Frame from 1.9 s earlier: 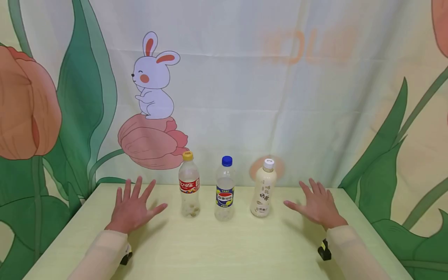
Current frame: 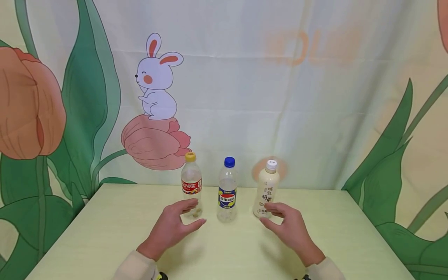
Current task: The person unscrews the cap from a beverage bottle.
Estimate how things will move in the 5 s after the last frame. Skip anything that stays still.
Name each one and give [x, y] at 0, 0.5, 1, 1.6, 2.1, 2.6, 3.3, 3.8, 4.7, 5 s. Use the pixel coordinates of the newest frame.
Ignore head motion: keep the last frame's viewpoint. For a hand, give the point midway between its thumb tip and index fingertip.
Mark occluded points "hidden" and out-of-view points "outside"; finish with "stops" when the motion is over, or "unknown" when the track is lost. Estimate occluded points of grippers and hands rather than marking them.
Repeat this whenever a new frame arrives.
left hand: [200, 202] [205, 197] [212, 192] [217, 186] [222, 182] stops
right hand: [253, 204] [245, 196] [237, 186] [230, 169] [228, 158] [223, 156] stops

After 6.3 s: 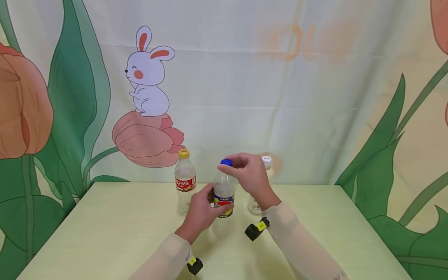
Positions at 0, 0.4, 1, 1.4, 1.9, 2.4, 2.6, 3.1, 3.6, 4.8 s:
clear Pepsi bottle with blue label: [223, 201] [225, 209] [225, 216] [225, 218] [225, 220] [225, 224] [226, 224] [225, 221] stops
blue bottle cap: [226, 163] [226, 168] [227, 174] [227, 176] stops
left hand: [223, 189] [224, 195] [225, 201] [225, 202] [226, 205] [227, 208] [227, 208] [226, 206] stops
right hand: [217, 161] [216, 167] [217, 172] [217, 173] [217, 177] [217, 178] [218, 179] [218, 175] [220, 177] [217, 173]

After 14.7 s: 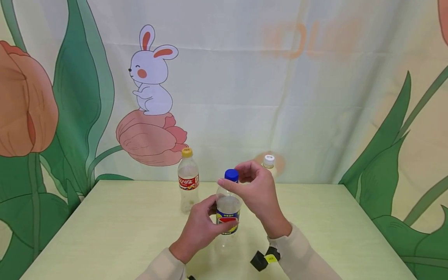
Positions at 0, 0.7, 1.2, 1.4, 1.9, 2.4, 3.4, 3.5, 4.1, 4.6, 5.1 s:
clear Pepsi bottle with blue label: [227, 217] [228, 216] [226, 215] [226, 215] [226, 215] [227, 215] [226, 208] [225, 205] [224, 192] [225, 188] [226, 186]
blue bottle cap: [231, 175] [232, 174] [229, 172] [230, 172] [230, 173] [230, 172] [233, 171] [232, 172] [226, 193] [225, 211] [224, 223]
left hand: [228, 202] [229, 202] [227, 200] [227, 200] [227, 200] [227, 201] [225, 194] [225, 192] [220, 181] [224, 177] [225, 176]
right hand: [222, 172] [222, 170] [221, 167] [220, 168] [222, 170] [221, 168] [223, 166] [223, 168] [218, 188] [218, 203] [217, 214]

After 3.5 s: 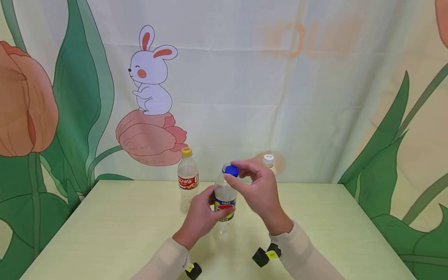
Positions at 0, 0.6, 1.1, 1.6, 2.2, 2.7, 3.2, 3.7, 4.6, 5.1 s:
clear Pepsi bottle with blue label: [225, 205] [224, 191] [225, 188] stops
blue bottle cap: [232, 171] [226, 193] [225, 210] [224, 223] [225, 226] stops
left hand: [225, 192] [220, 181] [223, 177] [224, 175] [224, 175] [223, 174] [223, 175] [222, 177] [217, 189] [219, 195]
right hand: [223, 167] [217, 188] [217, 203] [217, 214] [218, 218] [218, 220] [218, 220] [219, 220] [223, 211] [228, 206]

